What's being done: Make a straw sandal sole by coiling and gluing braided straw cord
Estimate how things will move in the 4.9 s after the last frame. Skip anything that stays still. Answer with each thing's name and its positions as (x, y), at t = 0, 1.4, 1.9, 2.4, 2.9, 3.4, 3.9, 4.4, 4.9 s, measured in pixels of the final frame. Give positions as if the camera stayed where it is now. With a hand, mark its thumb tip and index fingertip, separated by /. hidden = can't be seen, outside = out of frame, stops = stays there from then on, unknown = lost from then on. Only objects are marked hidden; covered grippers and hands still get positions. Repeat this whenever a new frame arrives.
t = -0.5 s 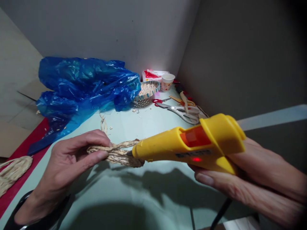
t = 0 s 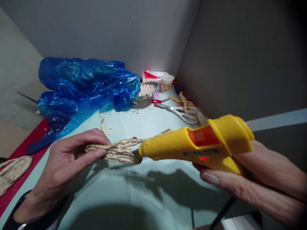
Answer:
yellow hot glue gun: (204, 146) (205, 145) (208, 147) (207, 146) (205, 139) (184, 147) (174, 165) stops
coiled straw sole with braided cord: (118, 154) (114, 150) (114, 149) (114, 151) (111, 134) (99, 134) (115, 149) (118, 149) (117, 145)
left hand: (104, 148)/(104, 147) (101, 144)/(98, 139) (101, 142)/(98, 138) (101, 143)/(98, 139) (98, 131)/(99, 123) (84, 128)/(95, 125) (101, 139)/(113, 136) (107, 141)/(116, 138) (111, 138)/(114, 136)
right hand: (205, 183)/(204, 177) (205, 180)/(205, 175) (192, 167)/(175, 145) (205, 183)/(197, 175) (206, 147)/(192, 157) (183, 151)/(185, 162) (151, 135)/(133, 127) (149, 145)/(132, 142) (129, 152)/(128, 137)

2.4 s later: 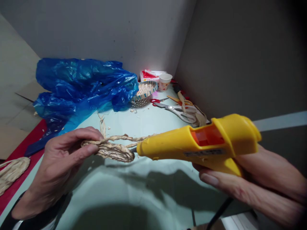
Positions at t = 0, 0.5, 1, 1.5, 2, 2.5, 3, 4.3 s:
yellow hot glue gun: (205, 144) (203, 137) (183, 145) (171, 161) stops
coiled straw sole with braided cord: (112, 151) (109, 135) (96, 134) (113, 150) (116, 149) (115, 145) (113, 160) (124, 163)
left hand: (98, 143)/(95, 140) (95, 131)/(97, 123) (80, 129)/(93, 126) (98, 140)/(110, 136) (104, 141)/(113, 138) (108, 138)/(112, 136) (117, 144)/(118, 148) (125, 155)/(129, 155)
right hand: (203, 182)/(195, 175) (205, 146)/(191, 156) (182, 150)/(184, 161) (149, 134)/(130, 127) (147, 145)/(129, 142) (127, 152)/(126, 137) (131, 163)/(127, 151) (136, 164)/(139, 159)

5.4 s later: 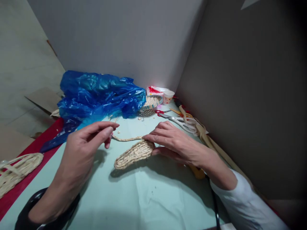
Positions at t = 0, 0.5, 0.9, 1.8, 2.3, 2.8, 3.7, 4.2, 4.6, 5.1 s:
coiled straw sole with braided cord: (135, 155) (140, 142) (131, 129) (118, 154) (111, 155) (102, 141) (101, 134) (97, 130) (79, 125) (92, 126)
left hand: (111, 125)/(114, 124) (109, 126)/(110, 123) (96, 117)/(98, 119) (129, 137)/(127, 142) (124, 133)/(123, 138) (101, 122)/(100, 127) (86, 118)/(88, 117) (72, 115)/(75, 113) (53, 108)/(62, 105) (65, 111)/(73, 107)
right hand: (151, 153)/(144, 143) (159, 141)/(150, 130) (149, 125)/(139, 116) (133, 140)/(129, 140) (132, 135)/(118, 122) (100, 148)/(104, 153) (102, 140)/(102, 131) (87, 147)/(86, 137) (134, 114)/(127, 116) (133, 140)/(135, 137)

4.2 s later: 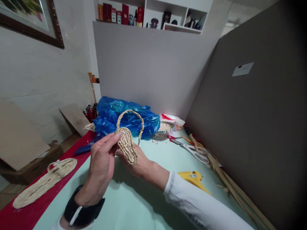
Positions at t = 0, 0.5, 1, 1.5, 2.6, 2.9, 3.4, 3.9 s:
coiled straw sole with braided cord: (127, 146) (119, 140) (122, 142) (129, 148) (147, 159) (148, 158) (148, 160) (147, 161)
left hand: (124, 133)/(122, 132) (106, 126)/(108, 124) (110, 128)/(113, 126) (119, 130)/(122, 128) (147, 146)/(143, 149) (148, 147)/(144, 149) (146, 146)/(145, 149) (147, 147)/(146, 145)
right hand: (112, 159)/(112, 151) (159, 138)/(152, 139) (150, 160)/(151, 157) (143, 158)/(145, 151) (154, 163)/(152, 169) (148, 176)/(147, 181) (146, 182)/(148, 182) (185, 160)/(183, 158)

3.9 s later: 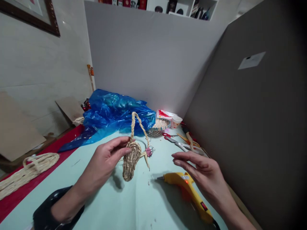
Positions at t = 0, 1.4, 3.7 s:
yellow hot glue gun: (186, 186) (186, 186) (185, 156)
coiled straw sole with braided cord: (131, 160) (142, 179) (133, 159)
left hand: (132, 146)/(133, 143) (145, 167)/(144, 161) (133, 155)/(135, 147)
right hand: (175, 161)/(173, 159) (144, 148)/(145, 155) (190, 178)/(176, 160)

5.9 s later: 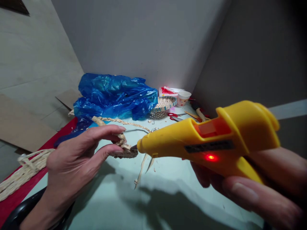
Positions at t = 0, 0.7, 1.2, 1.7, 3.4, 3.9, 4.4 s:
yellow hot glue gun: (213, 141) (215, 141) hidden (219, 142) (219, 141) (206, 134) (227, 172)
coiled straw sole with braided cord: (125, 150) (122, 151) (120, 150) (121, 151) (120, 150) (117, 147) (116, 156)
left hand: (121, 139)/(123, 130) (120, 138)/(118, 128) (119, 137)/(117, 124) (119, 137)/(116, 124) (118, 133)/(114, 120) (115, 129)/(105, 112) (121, 135)/(118, 130)

